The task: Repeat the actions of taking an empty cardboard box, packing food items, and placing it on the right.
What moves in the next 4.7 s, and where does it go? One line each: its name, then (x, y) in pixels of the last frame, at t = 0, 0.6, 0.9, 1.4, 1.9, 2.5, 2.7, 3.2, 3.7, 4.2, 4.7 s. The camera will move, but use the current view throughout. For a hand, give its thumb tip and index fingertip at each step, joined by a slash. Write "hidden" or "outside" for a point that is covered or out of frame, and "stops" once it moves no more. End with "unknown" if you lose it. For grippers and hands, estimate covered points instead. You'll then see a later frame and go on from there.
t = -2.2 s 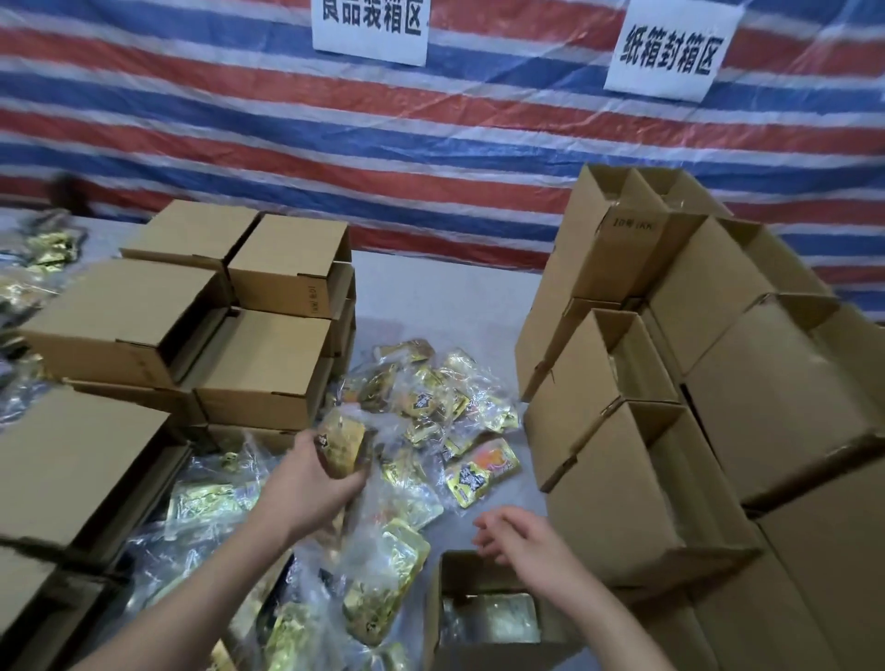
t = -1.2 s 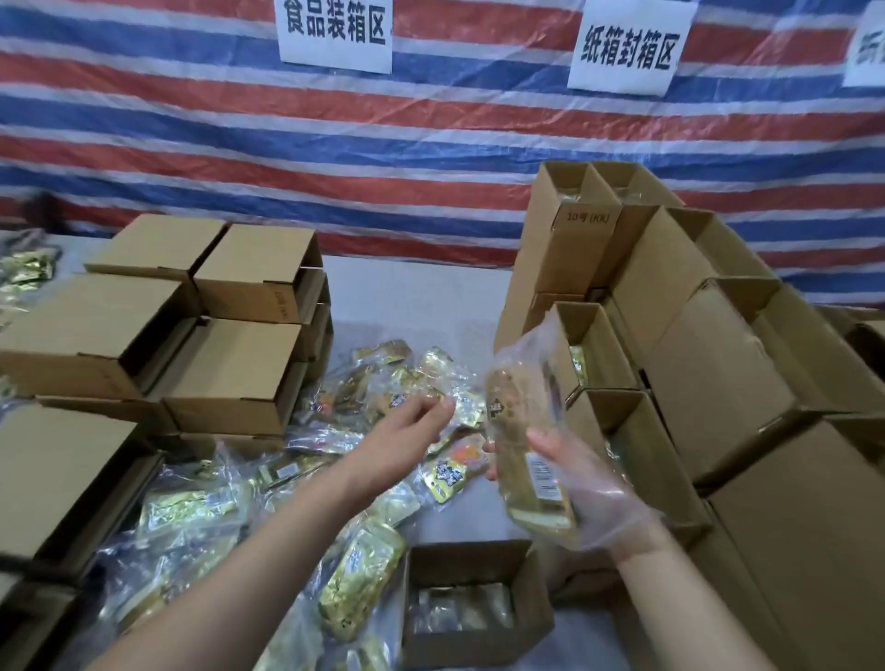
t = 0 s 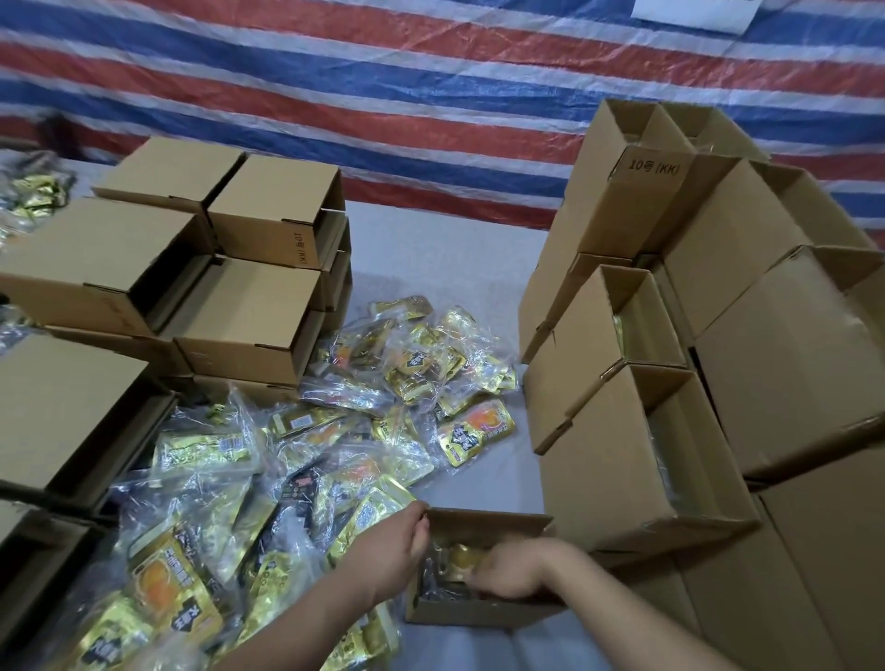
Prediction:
small open cardboard box: (481, 570) (489, 575) (482, 573) (482, 575) (474, 580) (482, 586) (487, 595) (502, 610) outside (622, 632) (637, 634)
clear bag of gold snack packets: (459, 564) (476, 561) (462, 573) (454, 570) (463, 575) (472, 571) (487, 589) (495, 606) outside (608, 602) (620, 598)
left hand: (429, 517)/(433, 519) (431, 523)/(433, 519) (433, 519)/(434, 519) (432, 521)/(435, 516) (433, 519)/(435, 520) (442, 497)/(437, 496) (465, 526)/(426, 501) (500, 593)/(480, 584) outside/(588, 667) (633, 632)/(620, 638) (648, 622)/(629, 633)
right hand: (462, 573)/(479, 590) (425, 583)/(423, 589) (479, 558)/(479, 578) (462, 543)/(472, 568) (471, 511)/(483, 540) (526, 547)/(513, 535) (521, 557)/(531, 569) (542, 616)/(539, 614) outside (647, 633)/(671, 601) (647, 639)/(654, 602)

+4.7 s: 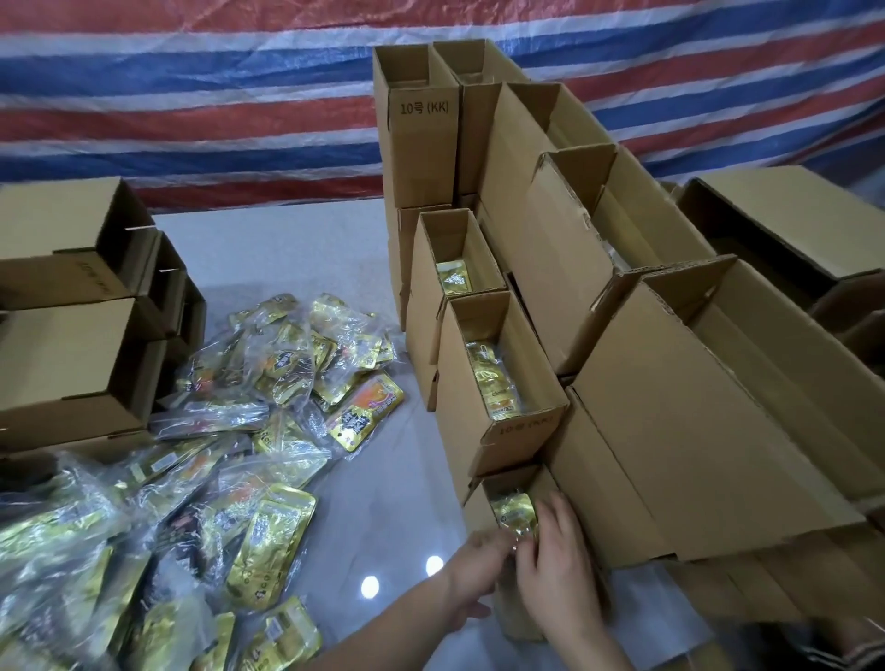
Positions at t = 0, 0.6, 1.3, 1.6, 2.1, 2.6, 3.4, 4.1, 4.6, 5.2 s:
small open cardboard box: (523, 542) (498, 514) stops
small open cardboard box: outside outside outside outside (335, 517) (388, 562) (389, 527) (389, 527) (389, 527) (378, 564)
clear bag of gold and orange snack packets: (364, 411) (364, 411) (364, 411) (364, 411) (364, 411) (364, 411) (382, 402) (341, 343) (394, 408) (355, 563)
left hand: (521, 529)/(517, 544) (196, 441)/(213, 443) outside outside (287, 468)/(291, 478) (356, 505)/(340, 521) (382, 444)/(364, 391) (342, 369)/(350, 340) (302, 461)/(295, 427) (317, 528)/(324, 515)
right hand: (531, 544)/(535, 509) (281, 462)/(268, 456) (26, 306)/(31, 286) outside (379, 469)/(354, 463) (417, 515)/(409, 516) (386, 437)/(385, 440) (325, 316)/(299, 342) (351, 396)/(369, 378) (350, 582)/(362, 570)

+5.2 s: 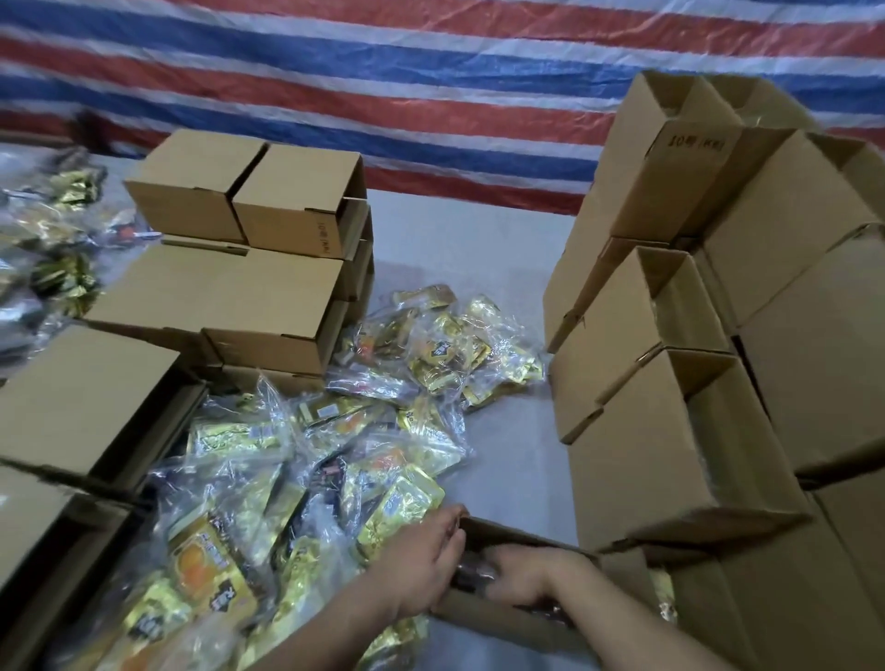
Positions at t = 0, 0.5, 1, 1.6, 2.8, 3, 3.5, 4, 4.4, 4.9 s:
small open cardboard box: (514, 588) (516, 588) (513, 587) (530, 578) (530, 578) (530, 578) (530, 578) (489, 600) (502, 576) (521, 574)
clear bag of gold and orange snack packets: (480, 573) (473, 578) (470, 569) (499, 570) (499, 570) (499, 570) (499, 570) hidden hidden hidden
clear bag of gold snack packets: (400, 509) (400, 509) (400, 509) (410, 493) (699, 383) (736, 445) (785, 613) (494, 568) (471, 521) (487, 539)
left hand: (468, 529)/(468, 516) (467, 535)/(470, 525) (467, 536)/(469, 518) (427, 528)/(387, 480) (518, 335)/(537, 339) (556, 342)/(564, 347) (556, 490)/(534, 463) (462, 533)/(462, 494) (461, 529)/(459, 487) (466, 529)/(469, 489)
right hand: (478, 591)/(482, 582) (480, 590)/(487, 596) (474, 554)/(486, 588) (535, 542)/(528, 551) (529, 380)/(540, 342) (543, 417)/(570, 354) (551, 543)/(552, 456) (502, 580)/(485, 524) (540, 593)/(518, 539) (473, 582)/(460, 548)

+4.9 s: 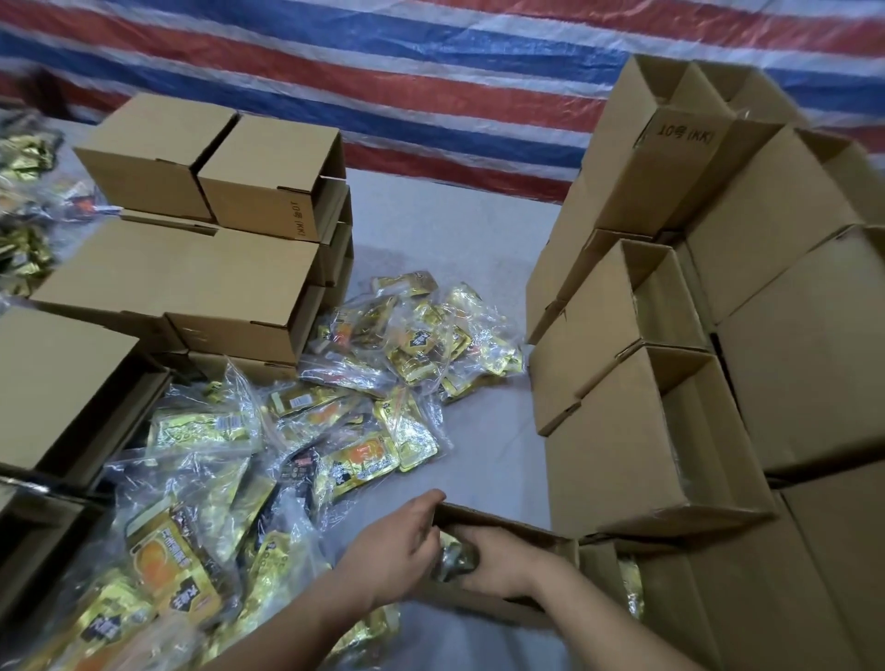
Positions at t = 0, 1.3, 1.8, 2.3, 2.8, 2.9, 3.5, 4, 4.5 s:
small open cardboard box: (495, 570) (473, 550) (481, 502) (758, 183) (758, 232) (746, 240) (722, 255) (726, 253) (725, 244)
clear bag of gold snack packets: (456, 555) (477, 543) (482, 514) (828, 143) (826, 183) (810, 194) (777, 206) (780, 203) hidden
left hand: (440, 525)/(444, 484) (470, 514)/(422, 476) (472, 506)/(466, 491) (729, 168)/(768, 169) (740, 196)/(742, 210) (739, 204)/(754, 221) (722, 214)/(715, 227) (722, 164)/(661, 187) (468, 154)/(448, 151)
right hand: (446, 578)/(434, 543) (514, 532)/(508, 526) (526, 516)/(520, 481) (845, 147)/(837, 130) (830, 184)/(840, 174) (808, 200)/(826, 176) (798, 208)/(799, 188) (809, 172)/(814, 177) (564, 109)/(568, 114)

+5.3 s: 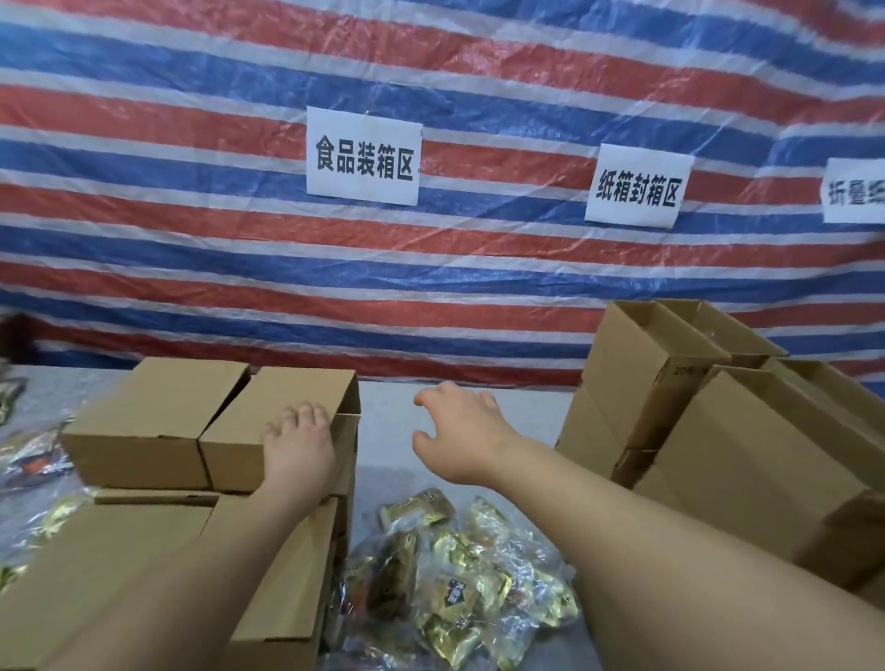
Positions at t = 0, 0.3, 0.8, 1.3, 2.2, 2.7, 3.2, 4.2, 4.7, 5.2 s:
small open cardboard box: (281, 426) (389, 439) outside outside outside hidden hidden outside outside outside
left hand: (320, 439)/(314, 403) (357, 379)/(387, 371) outside outside outside outside outside/(655, 656) outside outside outside
right hand: (414, 428)/(417, 397) (435, 366)/(417, 303) outside outside outside outside outside outside outside outside

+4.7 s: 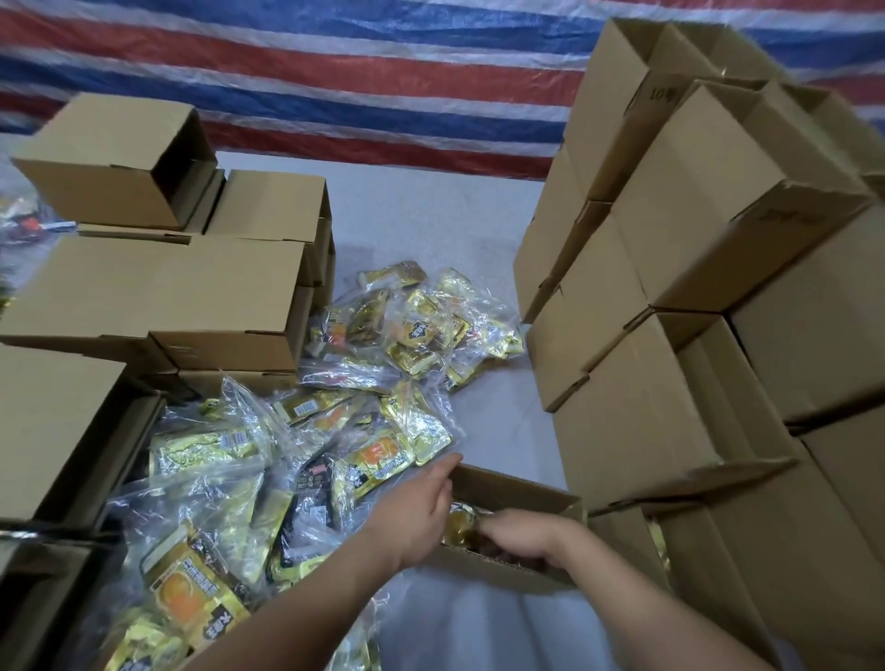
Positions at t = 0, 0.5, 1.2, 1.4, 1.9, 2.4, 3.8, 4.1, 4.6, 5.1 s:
small open cardboard box: (505, 533) (494, 563) (494, 563) (494, 563) (494, 563) (494, 563) (507, 518) (510, 517) (508, 529) (510, 529)
clear bag of gold snack packets: (467, 527) (474, 580) (474, 580) (474, 580) (474, 580) (474, 580) hidden hidden hidden hidden
clear bag of gold snack packets: outside outside (322, 653) (246, 664) (373, 468) (559, 483) (479, 502) (504, 531) (486, 526) (495, 538)
left hand: (448, 478)/(459, 445) (403, 526)/(399, 488) (345, 604)/(340, 570) (343, 537)/(342, 496) (419, 306)/(444, 329) (494, 359)/(520, 406) (456, 465)/(469, 466) (454, 466)/(467, 467) (461, 469)/(472, 474) (459, 473)/(470, 477)
right hand: (477, 523)/(479, 548) (507, 498)/(516, 527) (445, 510)/(435, 517) (359, 593)/(378, 484) (383, 483)/(473, 319) (498, 491)/(507, 379) (468, 512)/(477, 538) (454, 503)/(444, 512) (494, 545)/(489, 530) (504, 524)/(488, 531)

